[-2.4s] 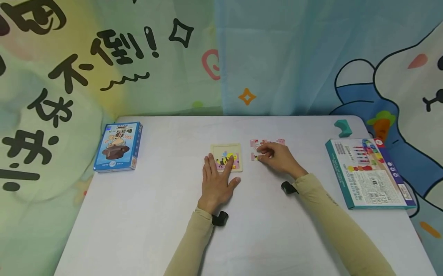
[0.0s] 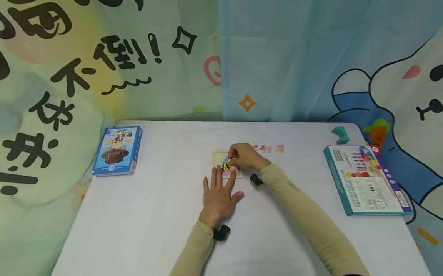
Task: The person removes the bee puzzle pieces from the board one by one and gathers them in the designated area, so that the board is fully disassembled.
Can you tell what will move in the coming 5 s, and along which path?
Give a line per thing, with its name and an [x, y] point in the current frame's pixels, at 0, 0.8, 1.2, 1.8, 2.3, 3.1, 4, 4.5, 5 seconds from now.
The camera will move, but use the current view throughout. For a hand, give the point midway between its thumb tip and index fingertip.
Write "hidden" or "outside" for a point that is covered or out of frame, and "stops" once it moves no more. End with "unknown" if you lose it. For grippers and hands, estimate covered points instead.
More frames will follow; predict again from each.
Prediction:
striped bee body puzzle piece with blue wing: [226, 163] [240, 154] [260, 151] [271, 163] [269, 163] [268, 160] hidden hidden hidden
right hand: [235, 161] [249, 149] [267, 147] [278, 160] [275, 159] [275, 159] [241, 160] stops

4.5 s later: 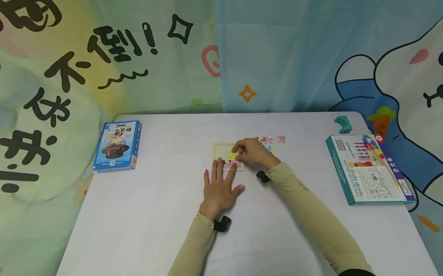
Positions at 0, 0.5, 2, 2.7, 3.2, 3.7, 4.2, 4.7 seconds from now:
yellow bee face puzzle piece: [234, 156] [235, 156] [284, 147] [284, 152] stops
right hand: [240, 155] [241, 155] [290, 146] [290, 150] [291, 151] [291, 153] [291, 153] [260, 148]

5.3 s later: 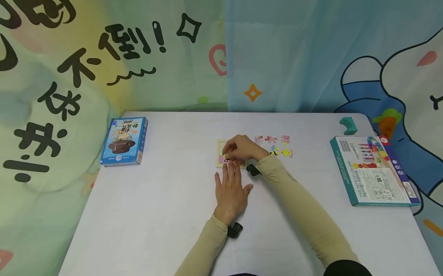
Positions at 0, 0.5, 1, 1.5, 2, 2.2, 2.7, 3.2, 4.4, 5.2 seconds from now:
pink corner puzzle piece with bee stripe: [222, 159] [222, 159] [224, 151] [251, 146] [263, 163] [264, 163] [263, 164] [262, 165] hidden hidden
right hand: [230, 154] [231, 155] [232, 147] [257, 142] [269, 158] [269, 159] [272, 164] [269, 166] [237, 147] [234, 155]

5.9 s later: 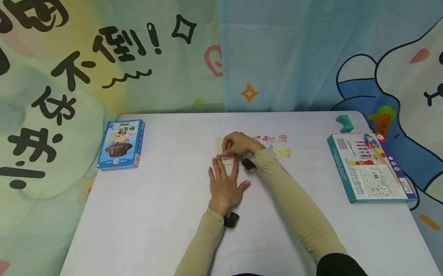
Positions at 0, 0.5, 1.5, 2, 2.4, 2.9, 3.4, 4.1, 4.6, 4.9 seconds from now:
pink edge puzzle piece with bee belly: [228, 155] [238, 147] [274, 156] [277, 163] [276, 164] [275, 164] hidden hidden hidden hidden
right hand: [229, 153] [241, 144] [275, 156] [278, 163] [277, 165] [276, 165] [262, 154] [241, 155] stops

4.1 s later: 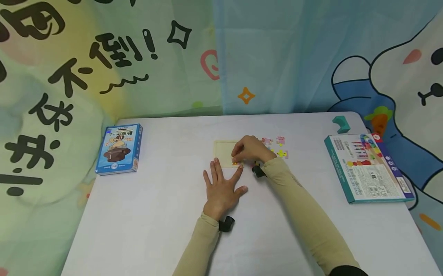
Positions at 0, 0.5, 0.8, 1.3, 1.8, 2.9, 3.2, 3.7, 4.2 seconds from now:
pink corner puzzle piece with yellow spot: [237, 159] [236, 160] [236, 158] [238, 156] [258, 145] [290, 165] [288, 167] stops
right hand: [238, 158] [239, 159] [239, 157] [240, 157] [260, 147] [293, 163] [293, 165] stops

